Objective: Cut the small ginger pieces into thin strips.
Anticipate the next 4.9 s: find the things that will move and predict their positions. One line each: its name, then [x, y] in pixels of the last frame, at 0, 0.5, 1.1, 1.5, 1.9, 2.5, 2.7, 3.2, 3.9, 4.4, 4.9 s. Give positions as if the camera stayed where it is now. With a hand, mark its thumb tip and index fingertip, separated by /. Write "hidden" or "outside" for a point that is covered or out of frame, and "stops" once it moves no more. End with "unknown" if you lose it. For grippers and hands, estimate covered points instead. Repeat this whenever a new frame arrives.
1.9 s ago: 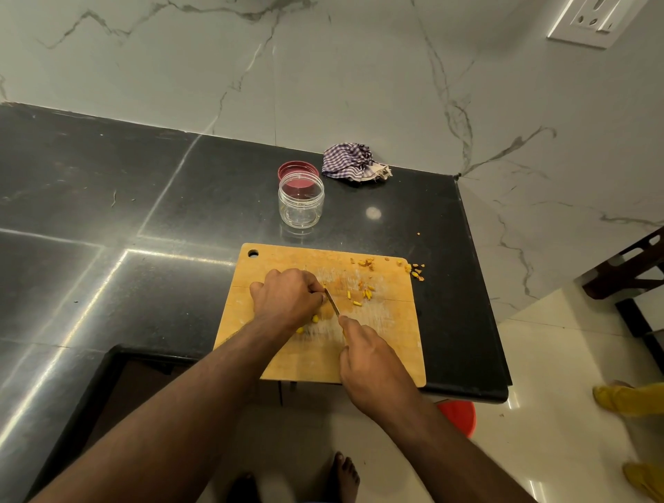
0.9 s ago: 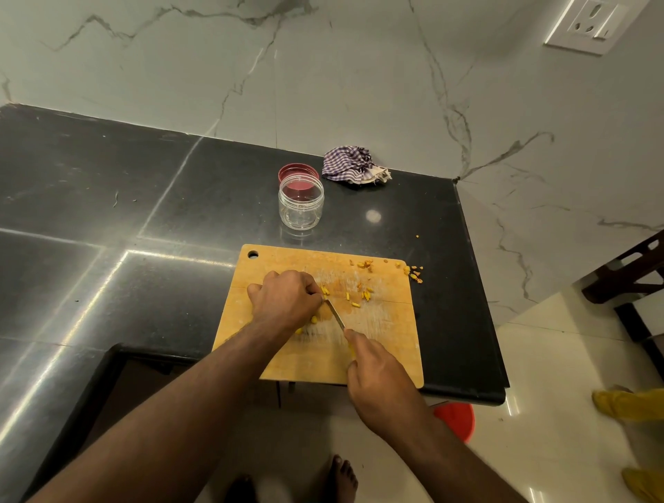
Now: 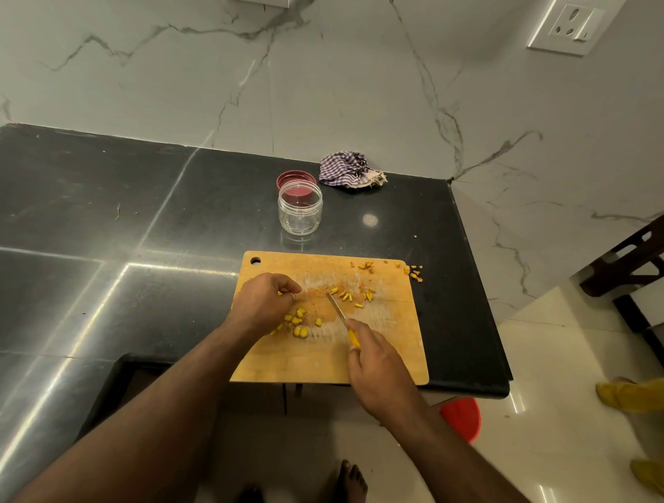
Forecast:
yellow-handled knife: [345, 322] [370, 328] [361, 328] [371, 330] [356, 330] [352, 334] [360, 335] [350, 330] [374, 333] [373, 328] [354, 340]
small ginger piece: hidden [280, 294] [311, 293] [334, 307] [335, 306] [337, 307] [337, 307] [336, 306] hidden hidden hidden
left hand: [287, 291]/[298, 288] [269, 289]/[278, 284] [310, 289]/[313, 285] [315, 293]/[324, 283] [330, 300]/[332, 296] [332, 297]/[330, 299] [330, 298]/[329, 300] [331, 298]/[329, 300] [291, 291]/[303, 290] [292, 305]/[298, 300] [306, 324]/[308, 320]
right hand: [357, 343]/[351, 312] [376, 349]/[371, 318] [368, 346]/[362, 314] [378, 347]/[373, 316] [364, 350]/[358, 317] [358, 365]/[352, 329] [367, 361]/[362, 325] [358, 355]/[353, 322] [381, 352]/[374, 320] [379, 348]/[371, 319] [364, 360]/[354, 331]

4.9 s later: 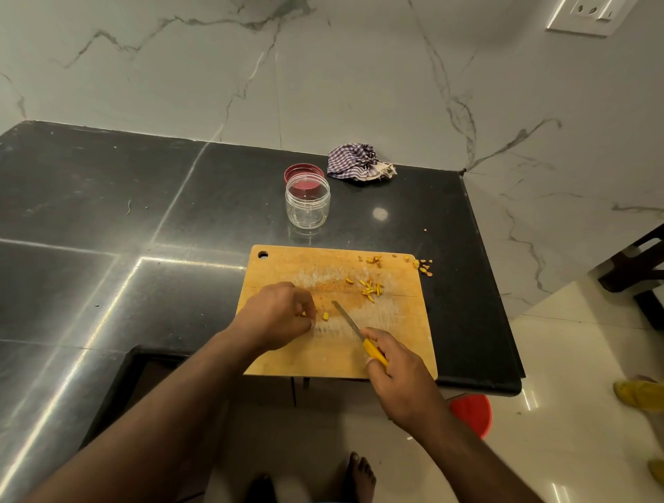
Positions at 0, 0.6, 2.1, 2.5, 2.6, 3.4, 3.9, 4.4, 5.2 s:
yellow-handled knife: [361, 335] [373, 329] [351, 324] [353, 321] [349, 319] [352, 323] [352, 326] [345, 316] [358, 328]
small ginger piece: [305, 313] [337, 297] [338, 300] [337, 300] [337, 298] [334, 299] [335, 296] stops
left hand: [313, 318]/[315, 314] [333, 293]/[339, 290] [331, 295]/[330, 299] [333, 291]/[331, 293] [333, 290]/[331, 293] [331, 292]/[330, 293] [329, 292]/[330, 294] [327, 292]/[327, 294] [302, 284]/[312, 282]
right hand: [371, 355]/[361, 326] [383, 352]/[374, 319] [358, 360]/[354, 321] [358, 347]/[355, 310] [356, 346]/[352, 311] [357, 349]/[353, 311] [361, 360]/[356, 320] [354, 347]/[349, 310] [370, 352]/[363, 317]

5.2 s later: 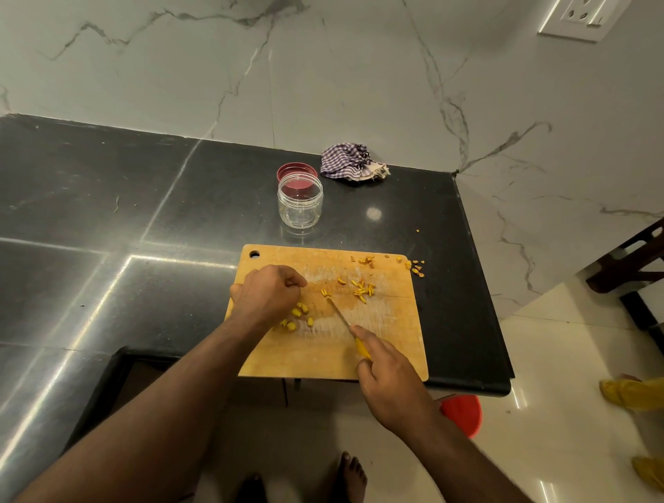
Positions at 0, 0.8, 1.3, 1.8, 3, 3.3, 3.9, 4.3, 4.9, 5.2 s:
yellow-handled knife: [350, 329] [352, 333] [350, 330] [357, 330] [348, 322] [340, 318] [346, 319] [335, 315] [337, 319] [340, 327]
small ginger piece: hidden hidden hidden [294, 293] [326, 297] stops
left hand: [294, 284]/[304, 282] [282, 294]/[289, 287] [309, 307]/[309, 299] [294, 292]/[294, 291] [324, 290]/[321, 288] [322, 289]/[321, 288] [321, 291]/[319, 290] stops
right hand: [362, 353]/[354, 318] [365, 353]/[356, 320] [359, 350]/[354, 317] [364, 349]/[359, 317] [356, 346]/[352, 310] [349, 347]/[344, 311] [352, 349]/[348, 311] [343, 349]/[337, 312] [343, 349]/[339, 312] [349, 357]/[343, 320]

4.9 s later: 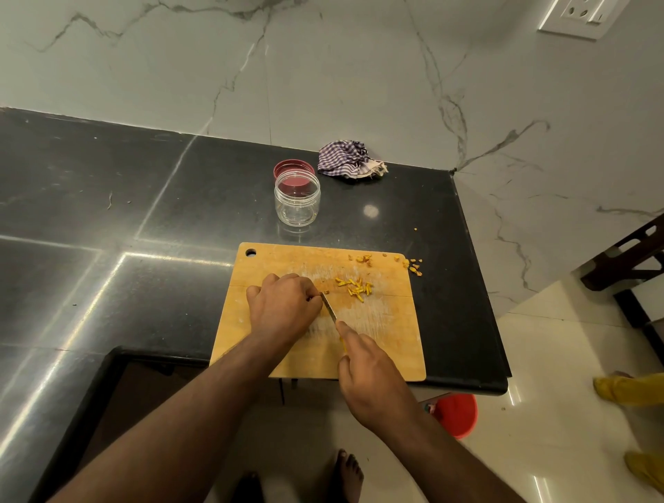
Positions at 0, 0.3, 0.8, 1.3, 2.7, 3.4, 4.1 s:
yellow-handled knife: [334, 318] [338, 327] [335, 320] [344, 326] [354, 335] [353, 336] [360, 331]
left hand: [314, 291]/[315, 293] [315, 290]/[315, 292] [314, 291]/[315, 293] [303, 286]/[311, 282] [263, 297]/[268, 291] [282, 290]/[281, 286] [318, 298]/[313, 282]
right hand: [341, 349]/[336, 311] [347, 357]/[340, 320] [344, 346]/[338, 311] [357, 354]/[349, 317] [365, 358]/[356, 324] [361, 356]/[354, 322] [368, 351]/[361, 317]

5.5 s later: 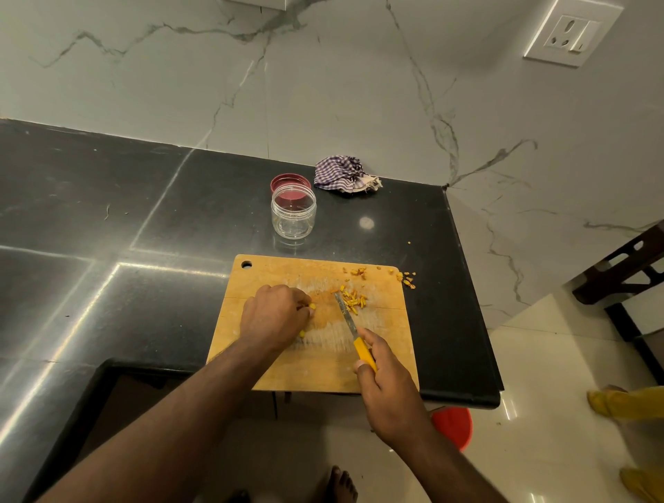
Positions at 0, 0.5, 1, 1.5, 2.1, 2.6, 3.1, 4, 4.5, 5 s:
yellow-handled knife: [356, 334] [331, 330] [326, 330] [334, 335] [325, 327] [330, 333] [324, 328] [323, 329] [328, 335] [326, 339]
right hand: [358, 356]/[358, 323] [338, 354]/[334, 321] [333, 358]/[329, 324] [340, 359]/[336, 326] [331, 357]/[326, 324] [335, 360]/[331, 325] [333, 359]/[327, 324] [331, 355]/[326, 322] [334, 361]/[330, 327] [335, 369]/[328, 335]

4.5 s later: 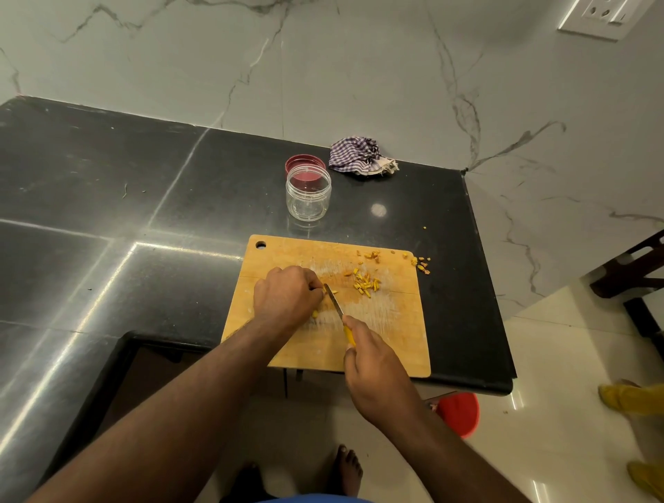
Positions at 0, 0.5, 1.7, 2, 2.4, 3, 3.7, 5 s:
yellow-handled knife: [341, 316] [340, 320] [375, 322] [372, 326] [358, 327] [369, 333] [372, 325] [344, 316]
small ginger piece: hidden hidden hidden hidden hidden [276, 303] [328, 290] [327, 293]
left hand: [316, 286]/[318, 289] [317, 284]/[318, 286] [275, 278]/[282, 271] [271, 278]/[278, 269] [267, 287]/[269, 279] [274, 296]/[277, 289] [324, 285]/[331, 282] [325, 292]/[326, 296]
right hand: [347, 342]/[344, 308] [348, 349]/[341, 316] [377, 344]/[376, 313] [375, 346]/[373, 315] [364, 348]/[359, 316] [380, 351]/[368, 320] [379, 348]/[372, 318] [350, 343]/[344, 309]

